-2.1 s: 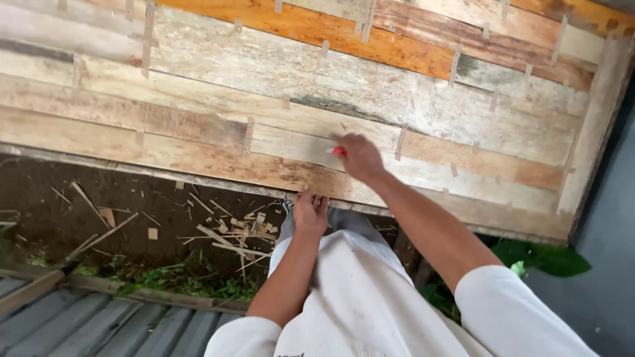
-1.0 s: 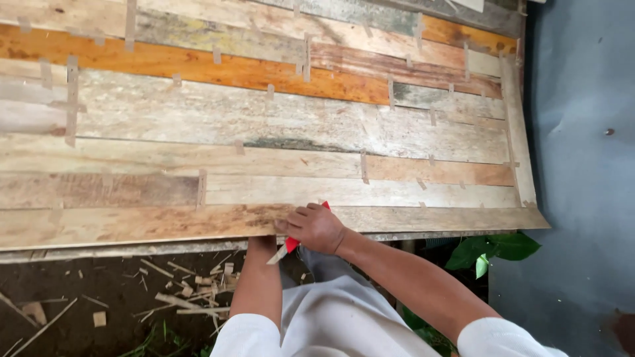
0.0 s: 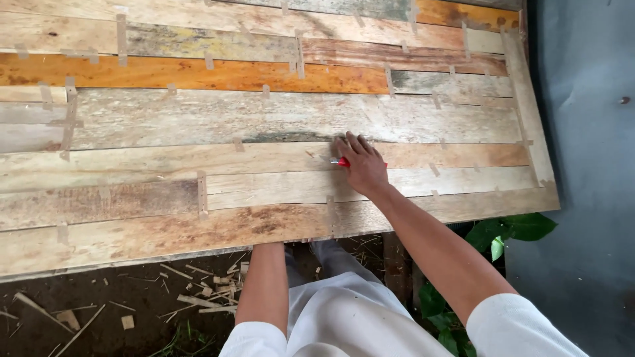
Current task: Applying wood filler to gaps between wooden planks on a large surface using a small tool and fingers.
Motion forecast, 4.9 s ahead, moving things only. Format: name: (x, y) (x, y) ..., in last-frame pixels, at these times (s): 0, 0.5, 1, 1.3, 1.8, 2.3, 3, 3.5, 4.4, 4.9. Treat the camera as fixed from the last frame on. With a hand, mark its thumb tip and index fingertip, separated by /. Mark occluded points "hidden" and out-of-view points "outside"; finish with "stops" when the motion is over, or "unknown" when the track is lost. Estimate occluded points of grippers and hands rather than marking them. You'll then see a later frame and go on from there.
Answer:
red utility knife: (345, 163) (345, 176) (342, 209) (348, 225) (375, 217) (388, 215) (435, 215) (406, 217) (351, 223) (242, 227)
taped wood veneer sheet: (70, 121) (81, 126) (79, 138) stops
left hand: (238, 213)/(258, 201) (261, 201)/(280, 188) (277, 258)/(293, 261) (304, 229)/(287, 201) (320, 228)/(307, 195) (326, 231)/(320, 200) (340, 232)/(327, 195) (317, 234)/(296, 204) (210, 300)/(210, 293) outside/(119, 351)
right hand: (342, 164)/(338, 141) (340, 178)/(337, 158) (339, 210)/(335, 190) (347, 227)/(342, 203) (375, 221)/(374, 195) (386, 215)/(388, 194) (434, 215)/(441, 194) (406, 216)/(405, 194) (342, 231)/(349, 220) (239, 247)/(244, 219)

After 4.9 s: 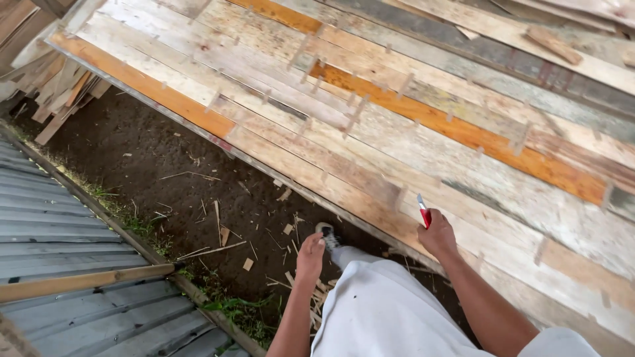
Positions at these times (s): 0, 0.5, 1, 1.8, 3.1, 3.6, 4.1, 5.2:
red utility knife: (426, 215) (316, 128) (250, 95) (164, 44) outside outside stops
left hand: (321, 241)/(322, 234) (241, 175)/(245, 177) (196, 124)/(203, 129) (156, 63)/(168, 66) (151, 13)/(156, 15) (161, 11)/(170, 13) (165, 18)/(175, 20) (165, 7)/(170, 10)
right hand: (417, 227)/(428, 212) (314, 130)/(322, 118) (246, 90)/(252, 85) (161, 49)/(180, 44) (156, 1)/outside outside outside (167, 4)/outside

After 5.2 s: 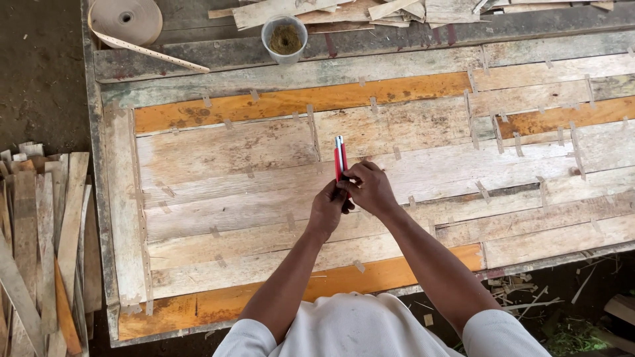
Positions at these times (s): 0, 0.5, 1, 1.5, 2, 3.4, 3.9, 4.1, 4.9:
red utility knife: (341, 164) (340, 114) (337, 46) (331, 43) stops
left hand: (345, 189)/(350, 186) (348, 137)/(353, 135) (346, 72)/(344, 58) (349, 71)/(336, 57) (361, 59)/(344, 45) (333, 119)/(335, 118) (328, 260)/(308, 225) (333, 264)/(311, 232) (335, 281)/(311, 247)
right hand: (340, 182)/(345, 174) (342, 132)/(346, 118) (336, 62)/(349, 64) (335, 54)/(345, 54) (341, 56)/(346, 48) (362, 93)/(369, 63) (408, 226)/(431, 197) (419, 238)/(442, 211) (442, 259)/(475, 231)

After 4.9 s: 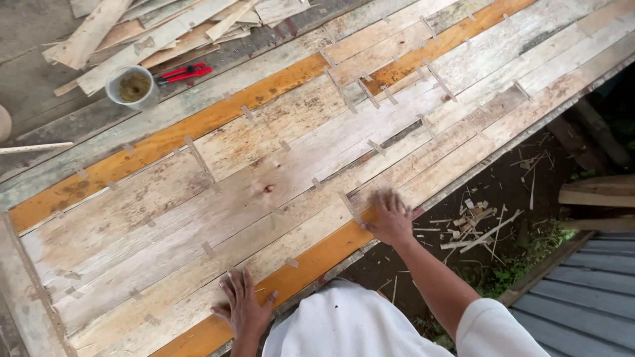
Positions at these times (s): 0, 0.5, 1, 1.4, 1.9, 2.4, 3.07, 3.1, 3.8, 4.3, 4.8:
left hand: (277, 290)/(243, 269) (284, 287)/(244, 266) (348, 242)/(309, 222) (364, 202)/(331, 185) (362, 187)/(329, 173) (363, 186)/(331, 171) unknown
right hand: (360, 226)/(378, 188) (367, 224)/(386, 190) (418, 186)/(440, 159) (430, 133)/(436, 112) (420, 135)/(424, 116) (424, 122)/(429, 113) (425, 124)/(430, 116) (424, 124)/(430, 116) (420, 123)/(428, 116) (423, 126)/(426, 117) (417, 121)/(429, 114)

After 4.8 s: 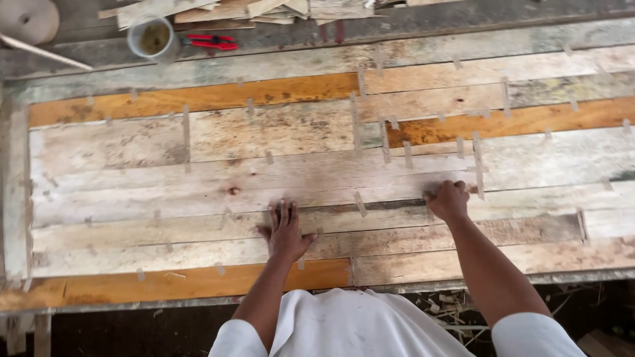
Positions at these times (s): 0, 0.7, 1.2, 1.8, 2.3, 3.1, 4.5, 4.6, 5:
left hand: (316, 232)/(295, 202) (315, 237)/(296, 205) (306, 242)/(291, 204) (310, 238)/(296, 206) (277, 246)/(249, 212) (298, 234)/(286, 203) (291, 237)/(283, 203) stops
right hand: (423, 194)/(443, 192) (434, 199)/(447, 197) (426, 206)/(435, 195) (358, 246)/(377, 208) (339, 255)/(356, 208) (335, 254)/(353, 208) (335, 251)/(361, 208) stops

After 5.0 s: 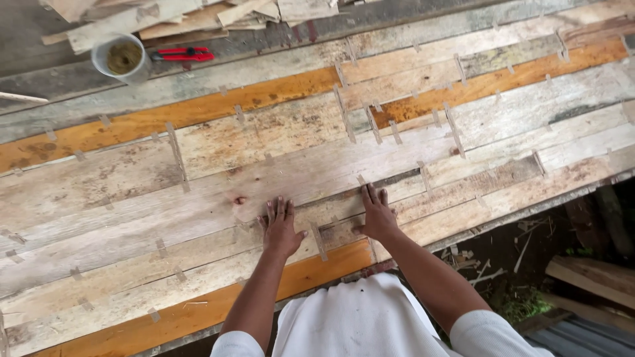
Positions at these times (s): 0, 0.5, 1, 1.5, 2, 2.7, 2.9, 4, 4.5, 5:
left hand: (307, 232)/(291, 201) (305, 232)/(290, 201) (313, 232)/(291, 202) (366, 224)/(339, 189) (365, 225)/(340, 191) (396, 224)/(365, 186) (405, 223)/(373, 183) (398, 219)/(372, 185) stops
right hand: (352, 232)/(364, 188) (353, 231)/(366, 188) (356, 233)/(365, 188) (413, 208)/(426, 163) (423, 205)/(428, 163) (465, 187)/(477, 149) (465, 187)/(478, 150) (431, 166)/(435, 165) (452, 151)/(453, 151) (441, 160)/(442, 158)

